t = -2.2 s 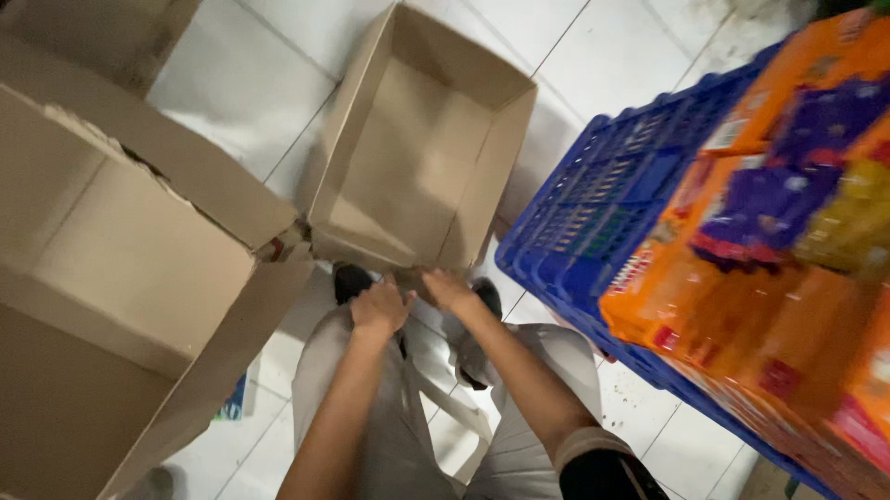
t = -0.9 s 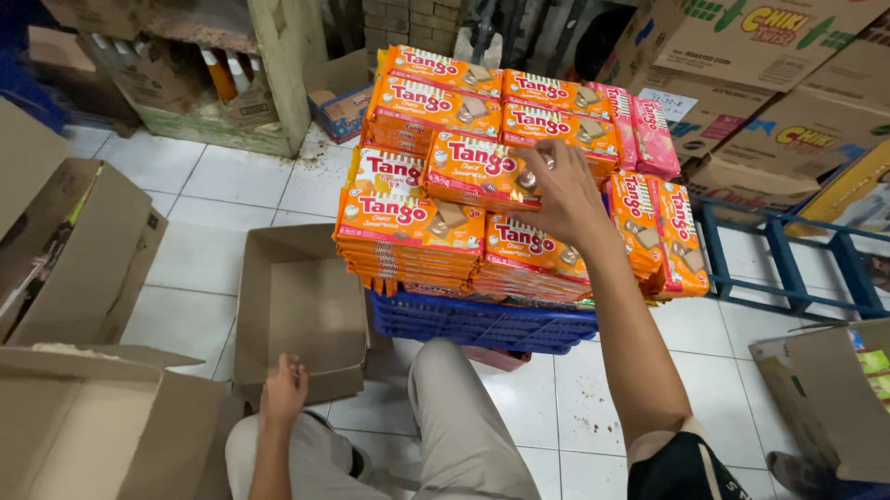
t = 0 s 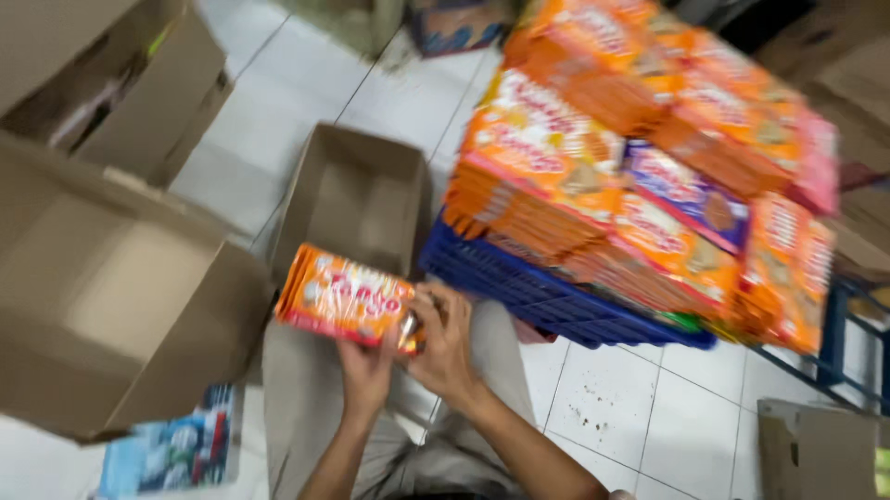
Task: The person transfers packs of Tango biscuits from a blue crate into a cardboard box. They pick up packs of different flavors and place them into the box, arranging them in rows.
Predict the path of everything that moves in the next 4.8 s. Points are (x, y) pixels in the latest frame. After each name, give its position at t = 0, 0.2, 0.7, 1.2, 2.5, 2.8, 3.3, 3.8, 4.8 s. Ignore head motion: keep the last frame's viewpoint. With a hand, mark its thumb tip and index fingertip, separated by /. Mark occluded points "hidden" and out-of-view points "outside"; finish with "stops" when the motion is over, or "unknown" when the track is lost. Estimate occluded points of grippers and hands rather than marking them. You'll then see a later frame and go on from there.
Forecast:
bunch of orange Tango packs: (350, 300) (344, 246) (352, 241) (346, 260) (347, 250) (345, 250) (340, 251) stops
bunch of orange Tango packs: (591, 62) (591, 62) (591, 62) (591, 62) (591, 62) (621, 53) (538, 52) (357, 217) (379, 257)
left hand: (392, 339)/(359, 311) (366, 273)/(330, 260) (362, 234)/(349, 229) (350, 254)/(331, 241) (380, 234)/(368, 223) (383, 229)/(372, 218) (370, 212)/(365, 207) (346, 217)/(340, 210) (378, 241)/(357, 241)
right hand: (384, 348)/(410, 305) (366, 294)/(388, 246) (380, 242)/(397, 222) (388, 239)/(402, 221) (597, 133)/(657, 63) (598, 127)/(644, 53) (495, 120)/(568, 53) (344, 237)/(379, 193) (378, 224)/(401, 195)

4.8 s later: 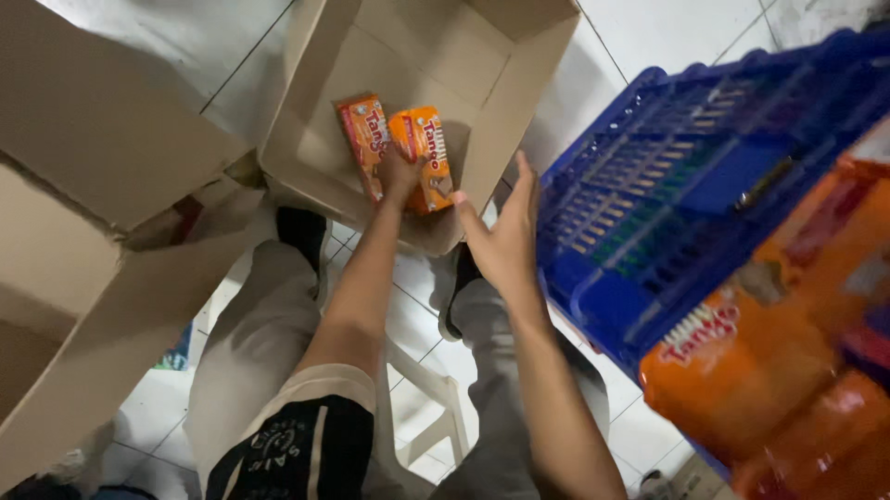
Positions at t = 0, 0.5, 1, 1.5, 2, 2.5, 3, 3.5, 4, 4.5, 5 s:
bunch of orange Tango packs: (424, 157) (425, 152) (425, 127) (420, 138) stops
bunch of orange Tango packs: hidden hidden hidden hidden outside hidden (451, 233) (379, 160) (381, 157) (387, 152) (404, 192)
left hand: (434, 157)/(402, 143) (426, 148)/(413, 142) (467, 125)/(444, 120) (448, 266)/(427, 238) (450, 238)/(432, 192) (463, 227)/(446, 207) (395, 183)/(390, 167) (414, 165)/(355, 139) (395, 153)/(371, 147) (422, 138)/(383, 121) (441, 283)/(439, 250)
right hand: (461, 208)/(521, 160) (438, 208)/(482, 169) (465, 199)/(492, 164) outside outside unknown

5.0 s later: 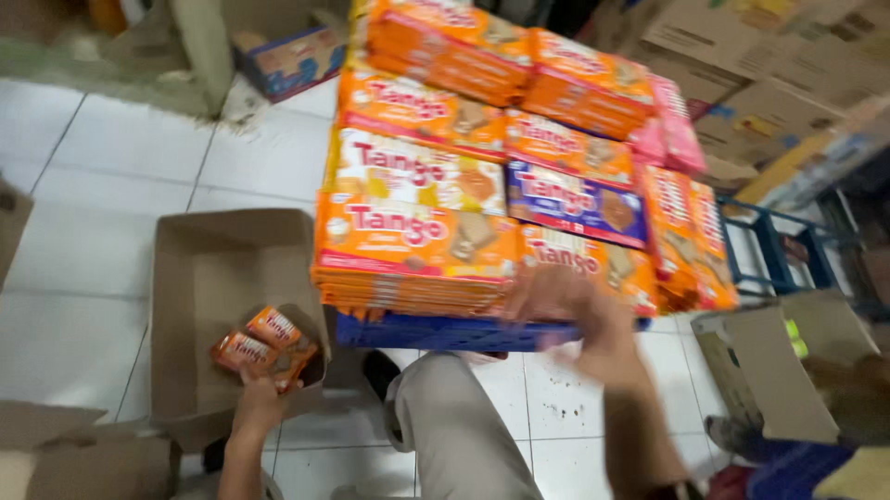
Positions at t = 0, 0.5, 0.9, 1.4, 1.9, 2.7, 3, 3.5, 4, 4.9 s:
bunch of orange Tango packs: (591, 81) (590, 80) (631, 71) (359, 443) (255, 324) (283, 318) (288, 333) (289, 336) (268, 316) (285, 328)
left hand: (298, 385)/(289, 369) (307, 364)/(291, 348) (307, 355)/(302, 346) (249, 339)/(248, 341) (201, 340)/(224, 333) (282, 309)/(245, 322) (285, 322)/(244, 335) (274, 333)/(239, 334) (291, 331)/(271, 327) (312, 359)/(285, 360)
right hand: (538, 343)/(536, 300) (590, 138)/(625, 50) (628, 126)/(674, 48) (386, 494)/(428, 356) (244, 372)/(276, 316) (282, 314)/(300, 285) (283, 315)/(294, 291) (271, 328)/(281, 308) (248, 329)/(253, 310) (461, 106)/outside

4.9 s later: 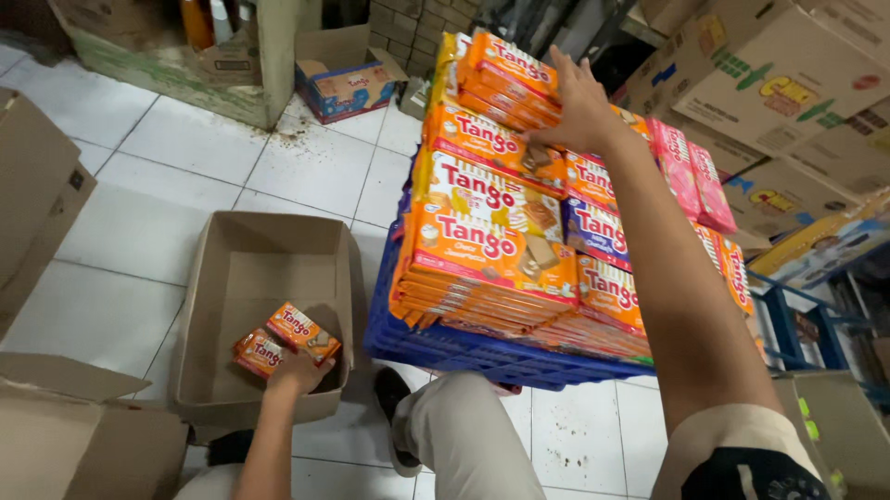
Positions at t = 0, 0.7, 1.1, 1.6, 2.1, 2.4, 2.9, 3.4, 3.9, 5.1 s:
bunch of orange Tango packs: (303, 333) (303, 333) (303, 333) (303, 333) (303, 333) (303, 333) (303, 333) (303, 333) (303, 334) (262, 268)
bunch of orange Tango packs: (521, 81) (438, 171) (260, 302) (251, 329) (274, 272) (280, 263) (266, 255) (267, 253) (277, 253) (277, 253)
left hand: (336, 365)/(307, 363) (282, 336)/(271, 337) (174, 318)/(236, 310) (241, 321)/(219, 329) (309, 357)/(281, 348) (322, 368)/(297, 362) (331, 394)/(327, 384) (334, 384)/(319, 382) (309, 376)/(285, 371) (332, 383)/(313, 382)
right hand: (525, 145)/(554, 57) (401, 265)/(453, 135) (270, 350)/(293, 286) (261, 315)/(264, 302) (276, 289)/(285, 262) (286, 274)/(280, 250) (271, 255)/(259, 238) (272, 262)/(262, 238) (292, 346)/(300, 338) (258, 273)/(247, 249)

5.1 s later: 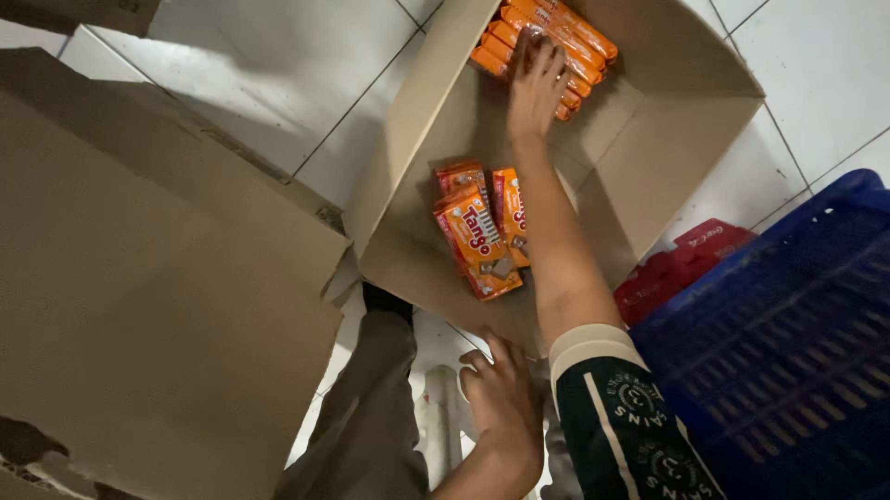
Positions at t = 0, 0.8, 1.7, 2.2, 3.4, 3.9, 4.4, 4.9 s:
bunch of orange Tango packs: (462, 181) (462, 181) (462, 181) (462, 181) (462, 181) (462, 181) (426, 229) (443, 187)
bunch of orange Tango packs: (512, 211) (506, 219) (502, 105) (496, 124) stops
bunch of orange Tango packs: (477, 242) (477, 242) (477, 242) (472, 236) (476, 129) (477, 156) stops
bunch of orange Tango packs: (528, 69) (521, 90) stops
left hand: (525, 380)/(500, 345) (542, 393)/(506, 353) (505, 388)/(478, 350) (528, 385)/(495, 349) (488, 372)/(466, 352) (512, 387)/(468, 358) (513, 388)/(481, 351) (511, 397)/(471, 365)
right hand: (515, 69)/(531, 21) (496, 233)/(511, 223) (517, 116)/(513, 93) (467, 254)/(490, 223) (500, 154)/(503, 120) (474, 211)/(505, 195) (441, 249)/(470, 229) (474, 212)/(472, 194)

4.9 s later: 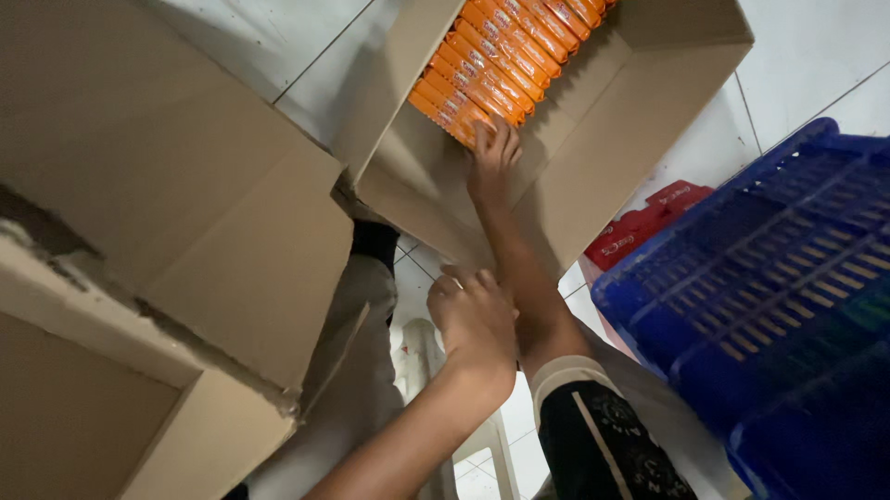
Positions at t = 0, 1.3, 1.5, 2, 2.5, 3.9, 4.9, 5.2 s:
bunch of orange Tango packs: hidden hidden hidden hidden outside (473, 116) (664, 277) hidden
left hand: (514, 319)/(475, 291) (574, 365)/(582, 321) (615, 387)/(621, 354) (647, 359)/(628, 333) outside (479, 108)/(469, 100) unknown
right hand: (474, 148)/(475, 126) outside outside unknown

